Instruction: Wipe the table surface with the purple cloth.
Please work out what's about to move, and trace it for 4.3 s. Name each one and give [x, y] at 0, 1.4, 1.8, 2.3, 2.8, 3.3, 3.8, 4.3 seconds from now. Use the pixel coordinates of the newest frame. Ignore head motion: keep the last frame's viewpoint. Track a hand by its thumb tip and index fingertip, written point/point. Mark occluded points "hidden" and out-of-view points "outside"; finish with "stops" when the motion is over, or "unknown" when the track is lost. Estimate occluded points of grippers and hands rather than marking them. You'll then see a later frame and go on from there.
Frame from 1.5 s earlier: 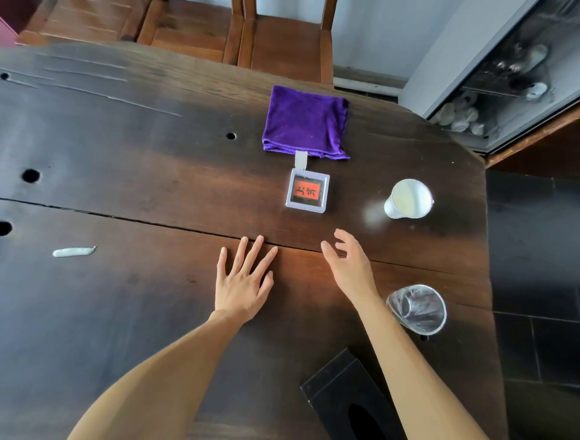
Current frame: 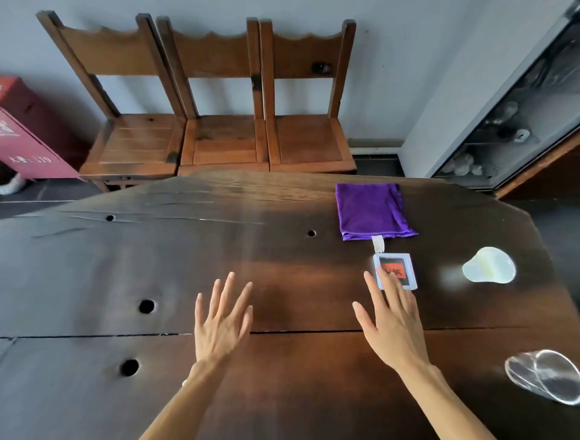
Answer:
purple cloth: [372, 211] [340, 201] [335, 233] [333, 272] [336, 320] [358, 426] hidden hidden
red card in clear square case: [395, 271] [395, 271] [395, 271] [402, 283] stops
left hand: [247, 310]/[247, 287] [240, 303]/[238, 281] stops
right hand: [357, 303]/[368, 277] [308, 196]/[316, 179] [302, 231]/[308, 211] [301, 274]/[307, 251] [302, 322]/[309, 294] [316, 430]/[327, 390] unknown

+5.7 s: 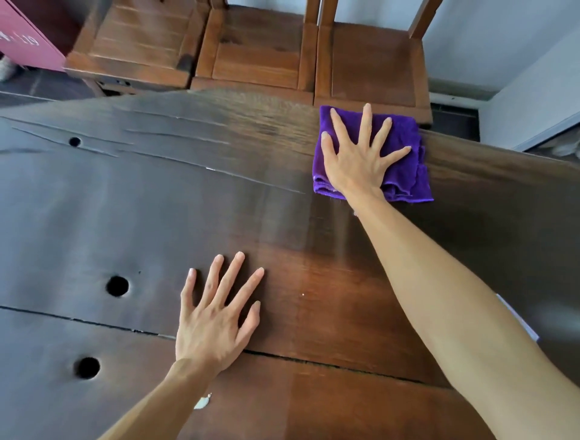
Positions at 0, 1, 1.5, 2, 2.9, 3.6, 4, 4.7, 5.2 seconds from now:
purple cloth: [370, 154] [334, 232] [317, 345] outside hidden [298, 338] [284, 197] [273, 147] [243, 238]
left hand: [251, 304]/[254, 268] [252, 303]/[257, 268] [167, 315]/[182, 280] [142, 329]/[156, 292] unknown
right hand: [326, 134]/[340, 111] [286, 225]/[301, 195] [266, 335]/[287, 296] outside unknown

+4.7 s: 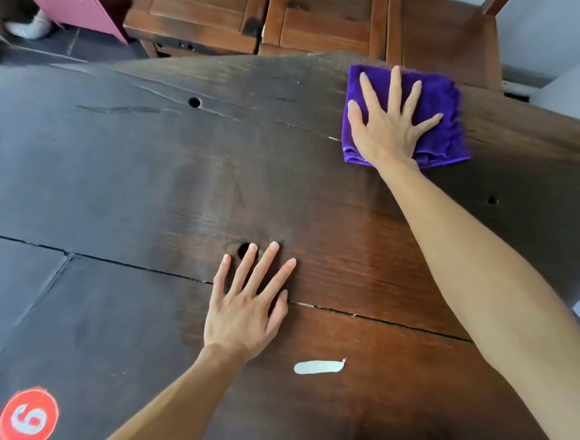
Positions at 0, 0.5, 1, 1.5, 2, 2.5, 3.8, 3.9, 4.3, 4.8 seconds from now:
purple cloth: [401, 118] [374, 210] [347, 319] [323, 414] outside outside [294, 302] [294, 301] [310, 214] [333, 90]
left hand: [279, 293]/[288, 258] [277, 292]/[281, 258] [188, 318]/[193, 278] [123, 375]/[132, 327] [126, 371]/[134, 326] [125, 367]/[133, 326] [126, 368]/[134, 325] [128, 369]/[136, 324] [128, 369]/[134, 324] [122, 362]/[143, 324]
right hand: [354, 102]/[368, 77] [324, 200]/[337, 169] [294, 308]/[308, 271] [273, 392]/[287, 365] outside outside [241, 286]/[248, 252] [241, 283]/[248, 250] [260, 200]/[261, 170] [290, 61]/[298, 43]

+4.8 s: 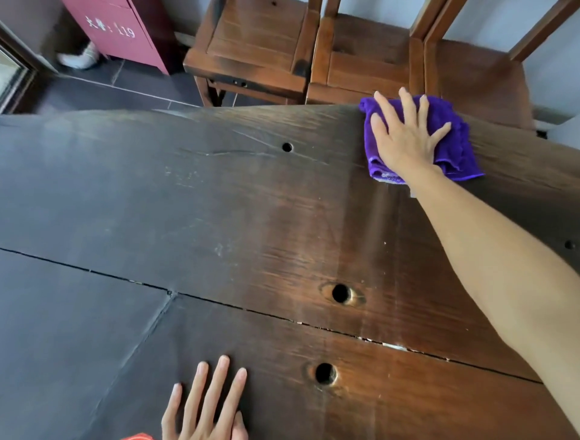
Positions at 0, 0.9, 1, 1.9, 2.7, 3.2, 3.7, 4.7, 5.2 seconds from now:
purple cloth: [417, 140] [368, 239] [359, 276] outside outside outside [275, 357] [306, 158] [295, 151]
left hand: [229, 409]/[239, 367] [235, 416]/[234, 367] [238, 416]/[234, 367] outside/[217, 428] outside [139, 403]/[148, 361] [123, 384]/[126, 340] [122, 382]/[126, 338] [119, 379]/[128, 338]
right hand: [380, 113]/[382, 96] [317, 228]/[325, 198] [304, 273]/[312, 240] outside outside outside [232, 352]/[249, 300] [267, 138]/[283, 109] [254, 122]/[297, 102]

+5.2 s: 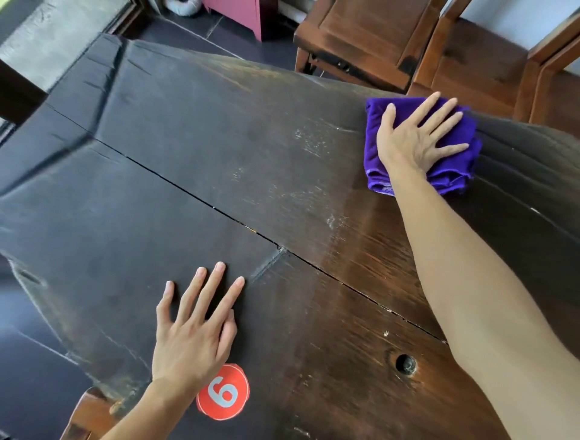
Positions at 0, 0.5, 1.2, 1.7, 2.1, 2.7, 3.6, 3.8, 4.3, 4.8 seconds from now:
purple cloth: [420, 147] [337, 198] outside outside outside [279, 260] [341, 112] [315, 123] [229, 251] outside
left hand: [225, 310]/[232, 277] [223, 313]/[232, 277] [221, 313]/[227, 277] [211, 313]/[221, 281] [127, 283]/[132, 246] [138, 244]/[138, 214] [141, 247]/[140, 214] [141, 248]/[141, 216] [135, 244]/[140, 218] [80, 311]/[86, 275]
right hand: [392, 109]/[438, 99] [286, 189]/[314, 152] outside/[287, 395] outside outside [232, 253]/[246, 213] [302, 74]/[331, 54] [269, 101]/[302, 78] [175, 256]/[199, 212] outside/[182, 426]

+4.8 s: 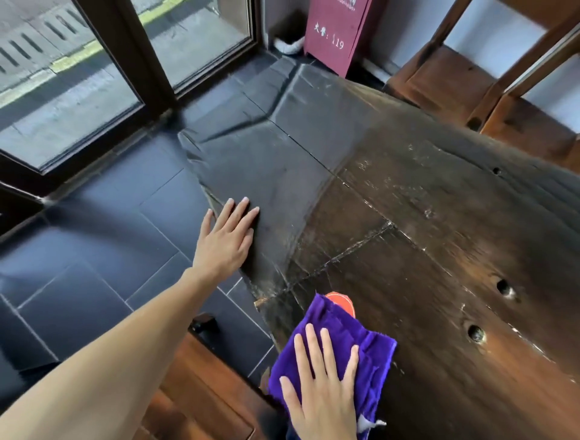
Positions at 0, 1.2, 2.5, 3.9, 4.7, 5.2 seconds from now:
purple cloth: [333, 365] [228, 132] [283, 113] [326, 149] [389, 375] [448, 360]
left hand: [248, 229]/[254, 206] [204, 194]/[197, 181] [228, 140]/[226, 124] [229, 138]/[224, 124] [339, 275]/[343, 247] [378, 309]/[383, 282]
right hand: [284, 382]/[300, 333] [181, 123]/[189, 107] [252, 107]/[254, 91] [300, 143]/[308, 124] [357, 374]/[371, 337] [429, 336]/[445, 313]

